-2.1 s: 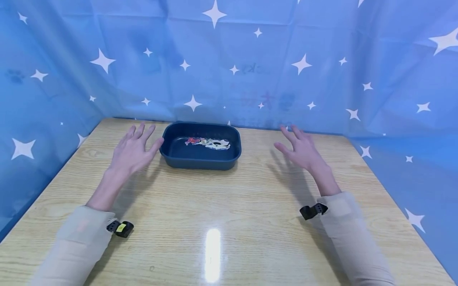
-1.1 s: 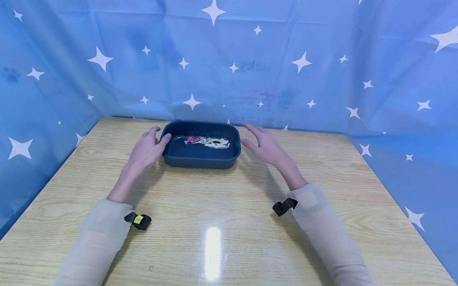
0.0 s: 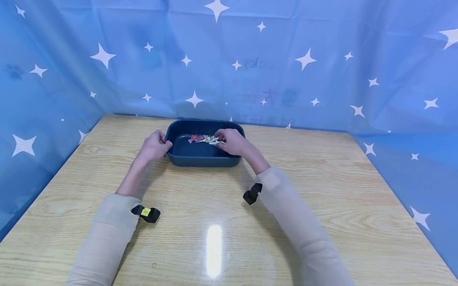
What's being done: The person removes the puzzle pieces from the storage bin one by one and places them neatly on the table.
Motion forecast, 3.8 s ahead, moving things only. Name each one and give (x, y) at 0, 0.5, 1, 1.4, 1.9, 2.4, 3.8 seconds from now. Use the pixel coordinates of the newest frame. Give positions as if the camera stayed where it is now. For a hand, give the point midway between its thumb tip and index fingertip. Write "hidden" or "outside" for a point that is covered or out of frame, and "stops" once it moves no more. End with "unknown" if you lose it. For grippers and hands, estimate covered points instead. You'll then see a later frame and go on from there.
thin curved purple puzzle piece: hidden hidden hidden hidden (218, 131) (229, 123) (255, 137)
right hand: (221, 140) (222, 136) (224, 141) (227, 143) (225, 133) (234, 126) (261, 139)

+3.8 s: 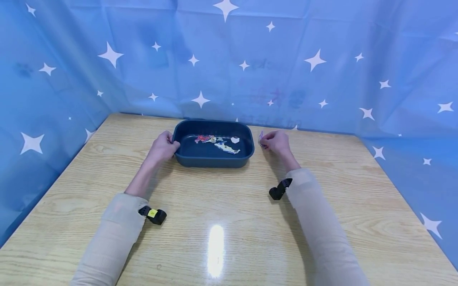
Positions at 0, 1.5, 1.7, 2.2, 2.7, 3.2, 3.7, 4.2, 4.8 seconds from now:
small rounded white puzzle piece: (235, 140) (235, 140) (235, 140) (235, 140) (231, 141) (227, 142) (224, 143) (224, 144) (220, 136)
right hand: (267, 140) (253, 119) (246, 121) (234, 129) (234, 135) (232, 140) (230, 142) (228, 141) (226, 133)

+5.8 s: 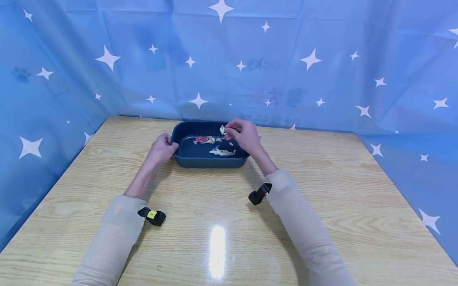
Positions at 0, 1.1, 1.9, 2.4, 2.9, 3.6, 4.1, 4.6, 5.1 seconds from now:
small rounded white puzzle piece: (223, 130) (255, 124) (269, 141) stops
right hand: (231, 129) (263, 125) (279, 141) (278, 143) (280, 141) (277, 130) (263, 124) (238, 129) (225, 142)

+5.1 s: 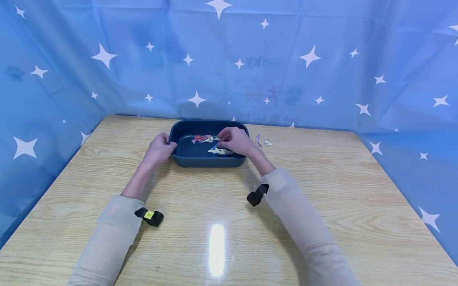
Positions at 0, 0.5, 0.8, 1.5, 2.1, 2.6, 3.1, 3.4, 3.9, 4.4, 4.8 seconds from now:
long white and blue puzzle piece: (220, 151) (217, 150) (217, 151) (216, 149) (218, 134) (226, 126) (251, 120) (264, 124) (279, 135) (279, 142) (277, 143)
right hand: (223, 141) (225, 149) (227, 149) (224, 152) (222, 136) (234, 126) (258, 123) (272, 127) (288, 139) (288, 145) (289, 144)

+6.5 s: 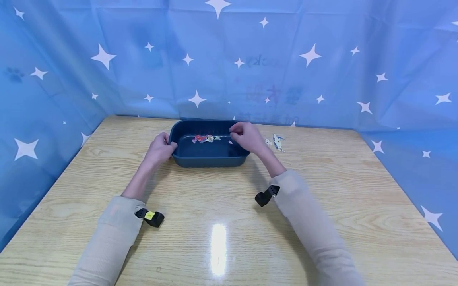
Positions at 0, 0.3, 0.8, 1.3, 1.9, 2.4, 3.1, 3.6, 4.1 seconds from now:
tiny pink puzzle piece: (230, 142) hidden hidden hidden (225, 131) (246, 121) (281, 132) (286, 145) (290, 147)
right hand: (236, 133) (232, 136) (234, 141) (230, 139) (225, 130) (251, 120) (287, 131) (292, 144) (296, 143)

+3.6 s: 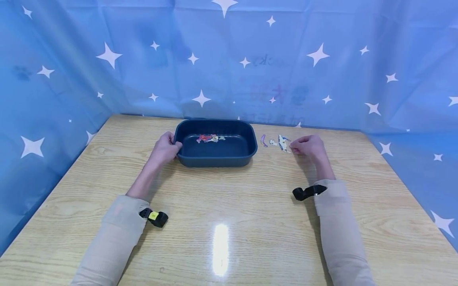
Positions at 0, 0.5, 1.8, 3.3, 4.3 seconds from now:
right hand: (298, 145) (302, 144) (272, 121) (226, 136) (223, 141)

